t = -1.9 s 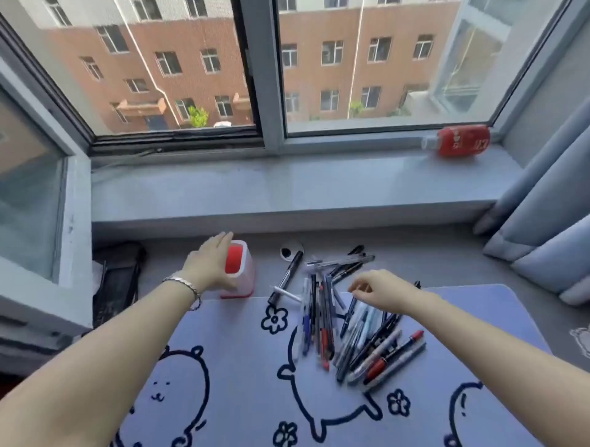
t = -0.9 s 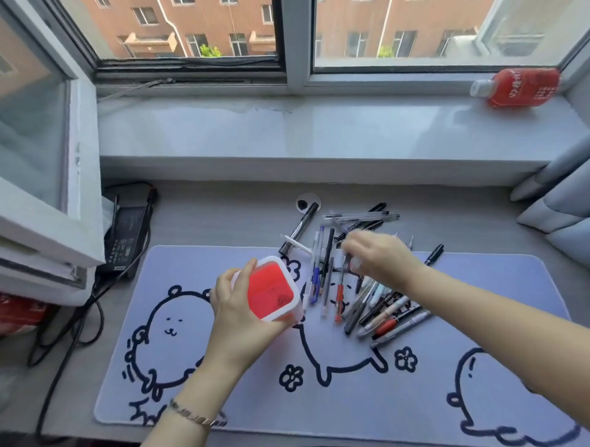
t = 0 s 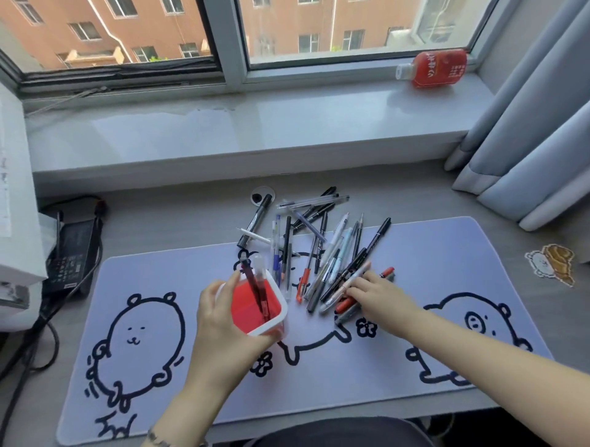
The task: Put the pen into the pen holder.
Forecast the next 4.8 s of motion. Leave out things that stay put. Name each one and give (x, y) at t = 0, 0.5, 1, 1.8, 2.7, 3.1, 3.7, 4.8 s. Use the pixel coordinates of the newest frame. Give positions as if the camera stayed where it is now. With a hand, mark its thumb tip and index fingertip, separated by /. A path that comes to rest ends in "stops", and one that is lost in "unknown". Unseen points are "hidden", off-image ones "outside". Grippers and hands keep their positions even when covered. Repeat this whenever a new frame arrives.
white and red pen holder: (258, 307) (283, 318) (265, 311) (294, 316) (327, 272) (365, 235) (364, 235) (337, 278)
dark red and clear pens: (255, 281) (283, 297) (257, 286) hidden hidden hidden hidden hidden
red and gray pens: (361, 297) (377, 242) (269, 298) (285, 301) (329, 240) (363, 201) (363, 196) hidden
black and white pens: (346, 282) (346, 282) (337, 295) (337, 286) (321, 267) (353, 226) (352, 222) hidden
thick black marker: (255, 220) (255, 220) (255, 220) (255, 220) (255, 220) (255, 220) (241, 215) (321, 254)
left hand: (281, 330)/(244, 267) (305, 349)/(276, 277) (282, 336)/(253, 272) (312, 339)/(301, 283) (341, 307)/(330, 227) (260, 228)/(238, 218) (224, 170)/(220, 168) (335, 270)/(324, 211)
right hand: (376, 316)/(353, 302) (349, 244)/(359, 243) (351, 285)/(334, 269) (322, 282)/(317, 284) (326, 318)/(328, 232) (354, 268)/(376, 210) (352, 269)/(376, 211) (321, 323)/(337, 247)

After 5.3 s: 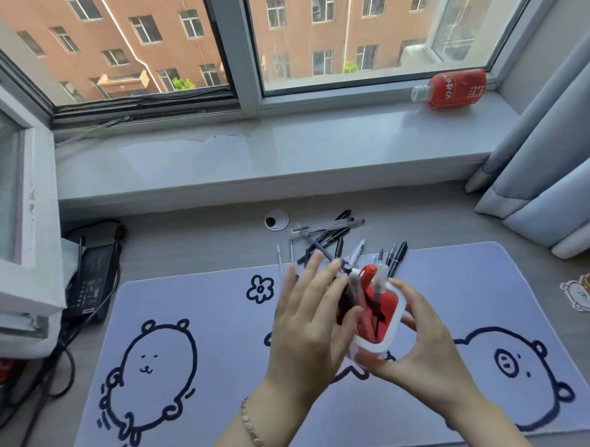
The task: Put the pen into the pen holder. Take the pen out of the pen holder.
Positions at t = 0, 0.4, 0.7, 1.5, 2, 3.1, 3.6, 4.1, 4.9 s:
white and red pen holder: (376, 318) (407, 315) (399, 315) (379, 335) (377, 342) (415, 334) (397, 340) (374, 349) (388, 339)
red and gray pens: (368, 281) (406, 279) (398, 279) (360, 301) (366, 299) (413, 291) (387, 298) (350, 311) (376, 301)
thick black marker: (347, 297) (389, 298) (381, 300) (345, 318) (349, 310) (396, 305) (371, 312) hidden hidden
white and blue pens: (286, 253) (286, 253) (294, 268) (331, 351) (359, 347) hidden hidden hidden hidden
black and gray pens: (305, 273) (305, 273) (305, 273) (305, 273) (305, 273) (308, 279) (252, 308) (334, 350) hidden
left hand: (356, 303)/(345, 274) (288, 274)/(278, 267) (293, 286)/(285, 288) (314, 336)/(318, 336) (349, 330)/(342, 317) (304, 297)/(299, 297) (256, 318)/(262, 324) (316, 337)/(323, 320) (371, 302)/(371, 256)
right hand: (353, 363)/(378, 282) (393, 345)/(421, 283) (385, 347)/(415, 285) (361, 370)/(382, 297) (362, 380)/(384, 305) (402, 363)/(433, 297) (383, 374)/(408, 302) (360, 388)/(375, 308) (374, 376)/(397, 304)

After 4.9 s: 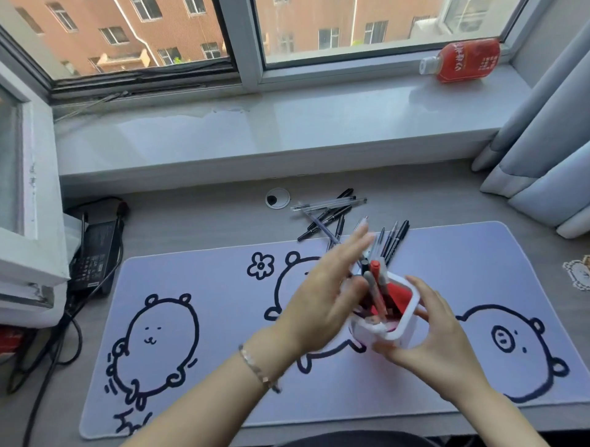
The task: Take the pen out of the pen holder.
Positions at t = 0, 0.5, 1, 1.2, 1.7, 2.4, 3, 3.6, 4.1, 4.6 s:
white and red pen holder: (385, 312) (409, 261) (412, 269) (401, 288) (372, 324) (361, 312) (312, 297) (291, 294) (310, 307) (310, 311)
red and gray pens: (375, 275) (407, 226) (409, 235) (393, 250) hidden hidden hidden hidden hidden hidden
clear pens: (330, 205) (335, 203) (318, 204) (322, 253) (336, 323) hidden hidden hidden hidden hidden
pair of black pens: (395, 242) (395, 242) (395, 242) (395, 242) (395, 242) (395, 242) (384, 255) (406, 258) (334, 298) hidden
left hand: (369, 272)/(371, 227) (321, 206)/(313, 194) (313, 225)/(320, 220) (299, 272)/(304, 294) (315, 304)/(311, 309) (370, 319)/(347, 229) (331, 331)/(294, 252) (312, 329)/(277, 256) (336, 346)/(306, 262) (330, 352)/(300, 264)
right hand: (371, 347)/(396, 278) (396, 285)/(427, 232) (398, 295)/(430, 239) (385, 314)/(415, 255) (360, 365)/(371, 285) (344, 353)/(363, 273) (379, 258)/(383, 223) (402, 242)/(413, 228) (324, 286)/(318, 279) (319, 318)/(301, 303)

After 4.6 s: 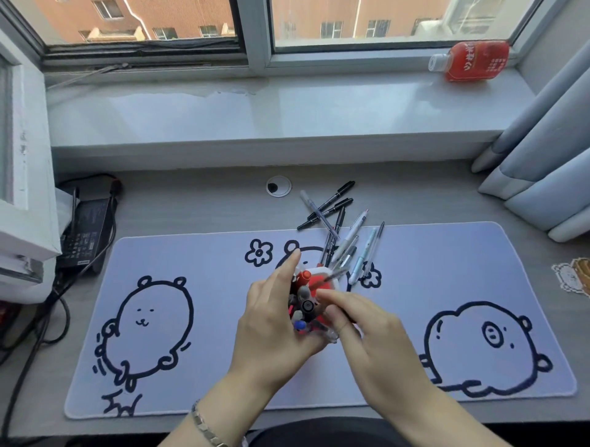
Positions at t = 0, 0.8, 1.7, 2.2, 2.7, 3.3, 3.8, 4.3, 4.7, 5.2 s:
white and red pen holder: (315, 297) (269, 290) (271, 284) (294, 295) (302, 301) (269, 293) (270, 293) (306, 309) (308, 309) (311, 313)
light blue and gray pens: (366, 253) (366, 253) (382, 265) (360, 307) (315, 298) hidden hidden hidden hidden hidden
dark gray and clear pens: (343, 262) (343, 262) (343, 262) (343, 262) (336, 273) (330, 283) (354, 280) (353, 261) (353, 281) (355, 281)
left hand: (334, 337)/(308, 249) (280, 290)/(270, 249) (285, 317)/(255, 250) (312, 326)/(279, 256) (323, 333)/(290, 259) (291, 310)/(249, 251) (295, 317)/(252, 256) (314, 338)/(297, 269) (327, 341)/(301, 267) (331, 346)/(304, 269)
right hand: (325, 304)/(306, 288) (289, 300)/(282, 254) (415, 288)/(390, 282) (332, 296)/(322, 301) (322, 273)/(312, 252) (357, 262)/(332, 259) (367, 294)/(359, 281) (325, 268)/(333, 258) (327, 293)/(340, 268) (340, 286)/(354, 257)

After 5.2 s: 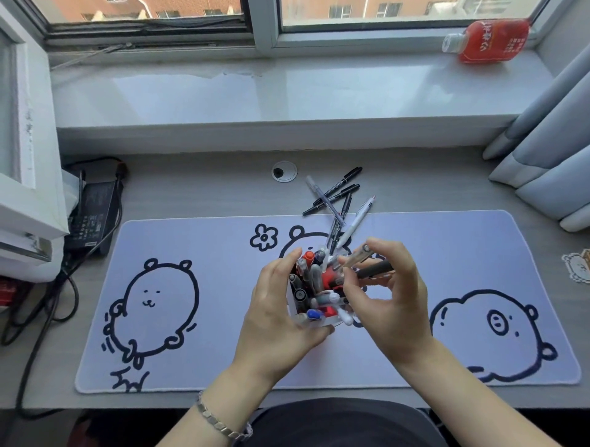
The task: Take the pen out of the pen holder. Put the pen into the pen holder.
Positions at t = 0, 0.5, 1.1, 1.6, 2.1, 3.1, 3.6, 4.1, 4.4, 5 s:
white and red pen holder: (316, 295) (318, 293) (292, 268) (274, 255) (286, 266) (293, 266) (289, 272) (291, 272) (290, 271) (280, 266)
dark gray and clear pens: (361, 264) (345, 273) (305, 242) hidden hidden hidden hidden hidden hidden hidden
white click pen and black marker: (348, 221) (348, 221) (348, 221) (344, 228) (408, 234) (375, 247) (332, 239) (387, 218) (354, 245) (290, 259)
left hand: (336, 328)/(310, 250) (335, 323)/(309, 249) (314, 281)/(273, 228) (295, 276)/(257, 223) (306, 287)/(265, 232) (315, 282)/(309, 224) (292, 242)/(292, 228) (279, 250)/(306, 238) (286, 250)/(304, 242) (300, 296)/(266, 213)
right hand: (346, 268)/(362, 238) (353, 271)/(345, 257) (330, 217)/(330, 178) (339, 210)/(356, 200) (393, 197)/(389, 220) (363, 217)/(363, 232) (312, 240)/(309, 232) (377, 222)/(369, 204) (366, 232)/(366, 217) (297, 266)/(286, 255)

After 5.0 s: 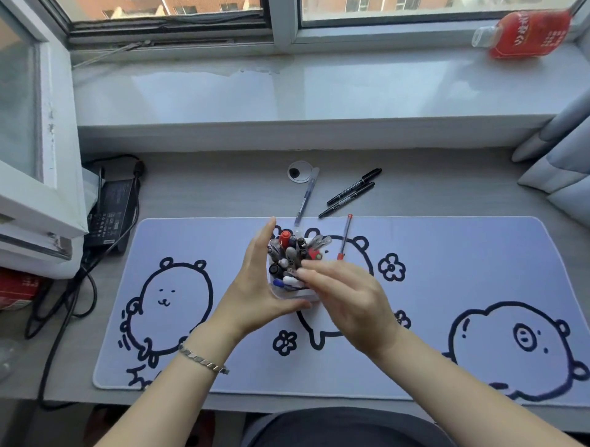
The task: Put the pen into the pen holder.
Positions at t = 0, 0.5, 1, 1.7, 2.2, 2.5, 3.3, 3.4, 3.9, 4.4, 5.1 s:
red gel pen: (344, 241) (344, 241) (370, 194) (361, 210) (364, 207) (368, 203) (328, 280) (363, 257) (343, 252) (306, 257) (287, 249)
thin black marker: (347, 200) (347, 200) (347, 200) (342, 207) (342, 203) (353, 198) (311, 261) hidden hidden hidden hidden
left hand: (316, 304)/(284, 218) (315, 298)/(292, 225) (310, 297)/(293, 227) (307, 295)/(292, 226) (308, 296)/(291, 229) (311, 295)/(288, 224) (314, 260)/(318, 233) (322, 274)/(307, 226) (315, 297)/(296, 224) (316, 296)/(299, 227) (308, 293)/(297, 229)
right hand: (314, 274)/(304, 262) (341, 226)/(358, 218) (354, 204)/(359, 193) (346, 195)/(360, 191) (350, 194)/(364, 192) (359, 188)/(366, 194) (324, 283)/(316, 256) (363, 263)/(349, 246) (347, 239)/(357, 224) (319, 272)/(308, 267) (342, 184)/(347, 176)

